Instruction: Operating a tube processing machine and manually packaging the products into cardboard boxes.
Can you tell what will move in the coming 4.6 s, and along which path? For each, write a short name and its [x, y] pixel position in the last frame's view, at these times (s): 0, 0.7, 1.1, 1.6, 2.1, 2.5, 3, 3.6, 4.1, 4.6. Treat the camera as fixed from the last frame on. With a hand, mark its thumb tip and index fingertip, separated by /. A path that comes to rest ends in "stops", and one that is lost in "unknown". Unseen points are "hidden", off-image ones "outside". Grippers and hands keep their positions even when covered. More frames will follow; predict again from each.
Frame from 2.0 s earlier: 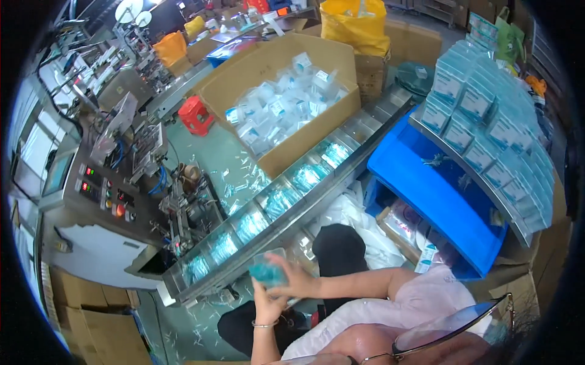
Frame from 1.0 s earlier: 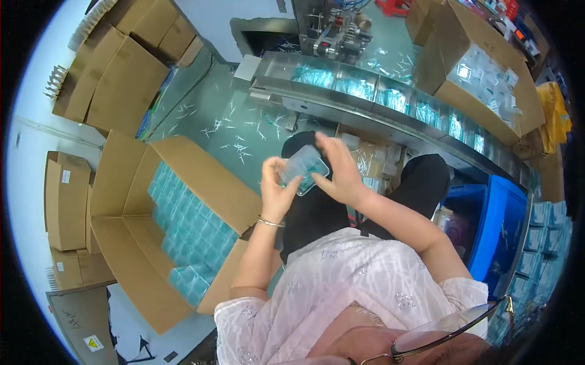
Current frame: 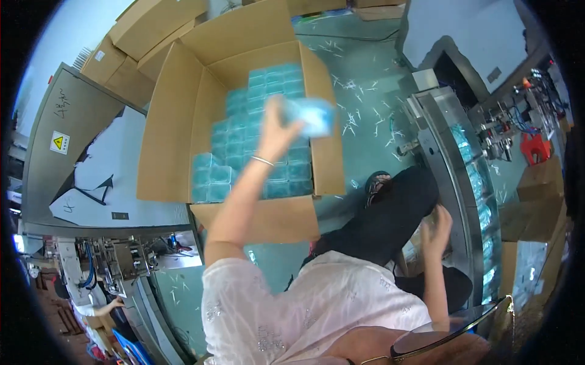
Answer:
clear plastic container with lid: hidden hidden [390, 225] [437, 237] [422, 229] [428, 238] [466, 245] [461, 194] [443, 179] [433, 201]
bunch of teal packets: hidden hidden hidden [497, 298] [486, 289] [489, 292] [505, 260] [474, 220] hidden hidden
small shallow cardboard box: [414, 251] [421, 229] [425, 233] stops
left hand: [303, 127]/[288, 104] [242, 108]/[242, 96] [361, 107]/[365, 88] [426, 241]/[448, 225] [415, 241]/[428, 217] [421, 248]/[436, 225] [454, 255]/[480, 237] [438, 215]/[449, 190] [425, 206]/[433, 160] [417, 205]/[445, 183]
right hand: [427, 225]/[441, 207] [420, 270]/[425, 266] [388, 228]/[389, 230] [480, 263]/[485, 264] [481, 282]/[477, 289] [484, 283]/[485, 288] [479, 248]/[495, 243] [435, 215]/[451, 196] [433, 210]/[448, 196] [432, 212]/[459, 194]

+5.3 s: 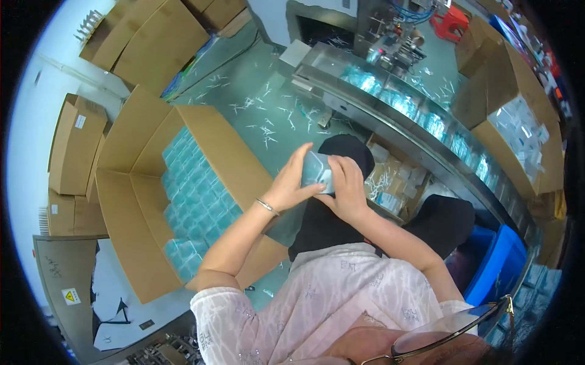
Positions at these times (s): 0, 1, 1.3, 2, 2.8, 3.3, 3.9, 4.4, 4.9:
clear plastic container with lid: [317, 172] [154, 189] hidden hidden hidden hidden hidden hidden hidden
clear plastic container with lid: [388, 202] [388, 202] [388, 202] [382, 176] [376, 195] [371, 201] [401, 192] [401, 160] [344, 138]
bunch of teal packets: hidden hidden hidden [503, 178] [492, 178] [491, 173] [502, 168] [414, 166] hidden
small shallow cardboard box: [396, 181] [379, 170] [387, 178] [399, 174] stops
left hand: [321, 186]/[310, 144] [161, 182]/[160, 180] [170, 188]/[166, 181] [363, 160]/[372, 133] [381, 178]/[381, 186] [380, 187]/[376, 195] [401, 205]/[411, 172] [392, 183]/[400, 149] [340, 177]/[322, 129]
right hand: [323, 193]/[333, 159] [412, 189]/[415, 176] [400, 214]/[405, 207] [399, 178]/[400, 172] [484, 177]/[494, 186] [484, 163]/[485, 175] [490, 174]/[491, 163] [393, 184]/[422, 154] [347, 175]/[340, 143]

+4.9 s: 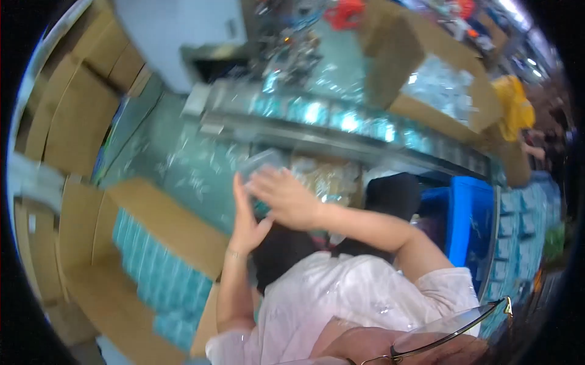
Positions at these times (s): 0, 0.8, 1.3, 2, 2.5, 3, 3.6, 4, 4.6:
clear plastic container with lid: [260, 177] [251, 210] [187, 233] hidden hidden hidden hidden hidden hidden
bunch of teal packets: hidden hidden hidden hidden [414, 137] [414, 137] [414, 137] [414, 137] [399, 137]
left hand: [270, 214]/[235, 177] [254, 226]/[237, 191] [182, 239]/[165, 230] [121, 250]/[124, 250] [147, 192]/[131, 184] [316, 191]/[323, 178] [332, 195]/[336, 190] [336, 204]/[339, 192] [314, 233]/[321, 215]
right hand: [275, 211]/[256, 186] [262, 222]/[250, 179] [277, 203]/[264, 182] [381, 167]/[377, 155] [453, 175]/[454, 170] [442, 163]/[439, 161] [430, 141]/[432, 141] [414, 146]/[417, 145] [389, 131]/[395, 137]

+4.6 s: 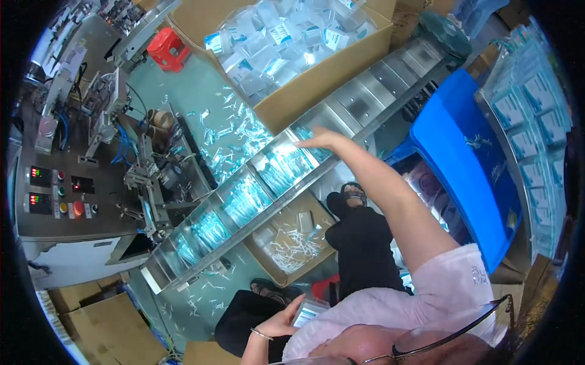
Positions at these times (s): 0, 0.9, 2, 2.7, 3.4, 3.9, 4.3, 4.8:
clear plastic container with lid: [310, 313] [292, 327] [259, 331] [243, 361] [257, 359] outside outside outside
bunch of teal packets: [312, 143] [304, 133] [266, 351] outside hidden hidden hidden hidden
small shallow cardboard box: [292, 239] [292, 239] [292, 239] [292, 239] [292, 239] [300, 248] [305, 206] [304, 212]
left hand: [307, 329]/[306, 296] [293, 330]/[281, 315] [281, 340]/[249, 335] [259, 364]/[227, 358] [262, 362]/[239, 359] outside outside outside
right hand: [297, 146]/[314, 130] [290, 143]/[316, 118] [278, 343]/[254, 329] [263, 361]/outside [276, 362]/[242, 359] [276, 292]/[258, 292] [318, 229]/[311, 228] [318, 227]/[313, 224]

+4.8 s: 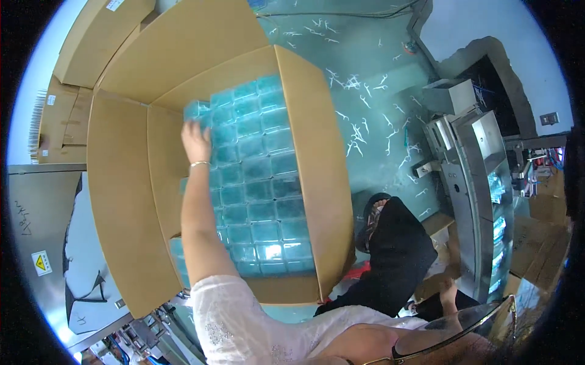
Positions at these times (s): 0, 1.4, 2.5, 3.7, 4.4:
clear plastic container with lid: hidden [452, 279] [439, 291] [468, 270] [469, 252]
bunch of teal packets: hidden [495, 280] [497, 278] [463, 277] [465, 259]
small shallow cardboard box: [439, 255] [423, 247] stops
left hand: [207, 126]/[197, 115] [452, 285]/[463, 260] [446, 291]/[451, 268] [450, 287]/[477, 259] [455, 271]/[474, 247]
right hand: [444, 284]/[446, 279] [461, 278]/[458, 270] [499, 273]/[502, 269] [493, 266]/[497, 261] [500, 225]/[505, 219]

